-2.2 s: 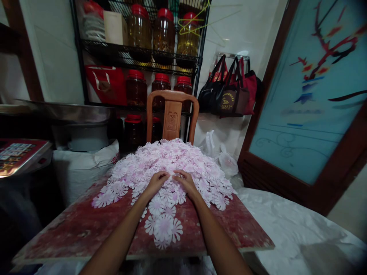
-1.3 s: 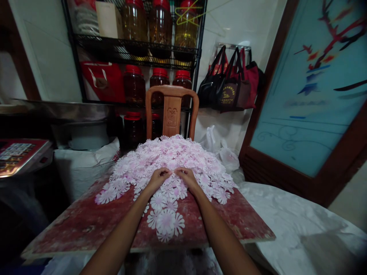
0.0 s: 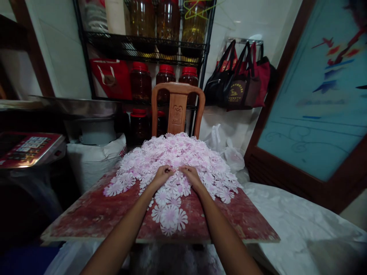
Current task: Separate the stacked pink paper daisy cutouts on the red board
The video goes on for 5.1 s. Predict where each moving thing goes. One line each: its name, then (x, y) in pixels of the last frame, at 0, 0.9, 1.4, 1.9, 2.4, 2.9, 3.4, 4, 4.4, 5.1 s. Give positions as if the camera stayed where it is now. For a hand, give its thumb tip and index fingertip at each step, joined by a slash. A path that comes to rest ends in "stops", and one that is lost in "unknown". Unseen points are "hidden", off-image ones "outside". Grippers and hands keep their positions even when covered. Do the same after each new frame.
left hand: (177, 171)/(172, 173) (178, 173)/(173, 174) (177, 171)/(173, 174) (175, 170)/(173, 173) (176, 170)/(175, 172) (177, 170)/(172, 172) (175, 168)/(171, 173) (179, 172)/(174, 170) (171, 162)/(170, 162) (165, 161)/(154, 151)
right hand: (180, 169)/(179, 171) (180, 168)/(179, 171) (180, 167)/(179, 171) (180, 168)/(178, 169) (179, 170)/(178, 170) (180, 169)/(179, 170) (179, 171)/(178, 170) (181, 170)/(180, 170) (196, 163)/(196, 164) (205, 161)/(201, 155)

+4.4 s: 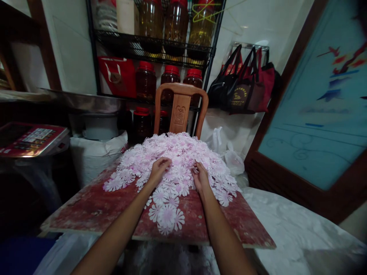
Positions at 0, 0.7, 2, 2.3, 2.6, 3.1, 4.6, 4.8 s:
left hand: (171, 161)/(170, 162) (165, 160)/(155, 150) (172, 177)/(163, 165) stops
right hand: (196, 164)/(196, 165) (205, 162)/(201, 156) (197, 159)/(202, 154) (178, 167)/(186, 157) (176, 171)/(182, 162) (175, 173)/(182, 168) stops

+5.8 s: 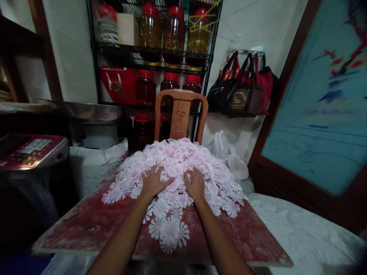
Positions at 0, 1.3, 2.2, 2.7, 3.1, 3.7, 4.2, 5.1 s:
left hand: (173, 179)/(163, 167) (171, 174)/(172, 175) (169, 176)/(168, 167) (172, 175)/(174, 174) stops
right hand: (186, 174)/(187, 171) (182, 175)/(180, 174) (184, 175)/(183, 175) (180, 177)/(178, 175) (178, 178)/(177, 174) (178, 178)/(177, 174) (178, 178)/(177, 177) (178, 177)/(177, 177)

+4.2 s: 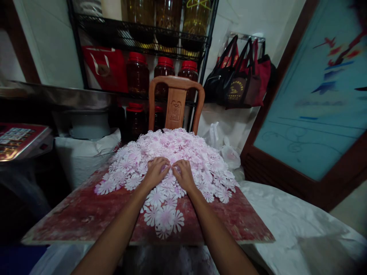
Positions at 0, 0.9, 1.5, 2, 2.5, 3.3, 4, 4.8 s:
left hand: (170, 166)/(171, 167) (169, 165)/(169, 166) (170, 171)/(174, 164) (170, 170)/(173, 167) (172, 167)/(172, 168) (169, 167)/(170, 168) (171, 167)/(169, 168) (162, 157)/(161, 158)
right hand: (174, 168)/(172, 167) (173, 167)/(172, 166) (178, 167)/(175, 170) (178, 167)/(174, 171) (176, 168)/(174, 169) (174, 169)/(174, 168) (176, 168)/(173, 166) (182, 163)/(183, 156)

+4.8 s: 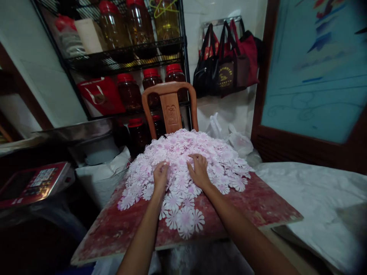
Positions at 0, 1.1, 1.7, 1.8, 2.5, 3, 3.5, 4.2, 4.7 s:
left hand: (169, 163)/(168, 163) (178, 167)/(177, 167) (180, 168)/(180, 168) (180, 168)/(179, 168) (179, 169)/(178, 169) (176, 167)/(176, 167) (165, 162)/(166, 163) (154, 165)/(157, 164) (180, 171)/(178, 168)
right hand: (189, 163)/(188, 156) (183, 166)/(182, 160) (184, 164)/(185, 171) (183, 166)/(184, 169) (183, 169)/(180, 169) (178, 171)/(177, 168) (178, 172)/(175, 169) (179, 172)/(176, 169) (181, 173)/(178, 164)

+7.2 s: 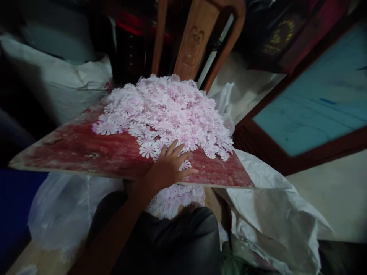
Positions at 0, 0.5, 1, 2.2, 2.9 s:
small stack of pink paper daisies: hidden (168, 152) (184, 128) hidden hidden
left hand: (195, 171)/(191, 153) (181, 153)/(184, 152) (194, 134)/(194, 125) (193, 135)/(188, 127) (190, 133)/(188, 129)

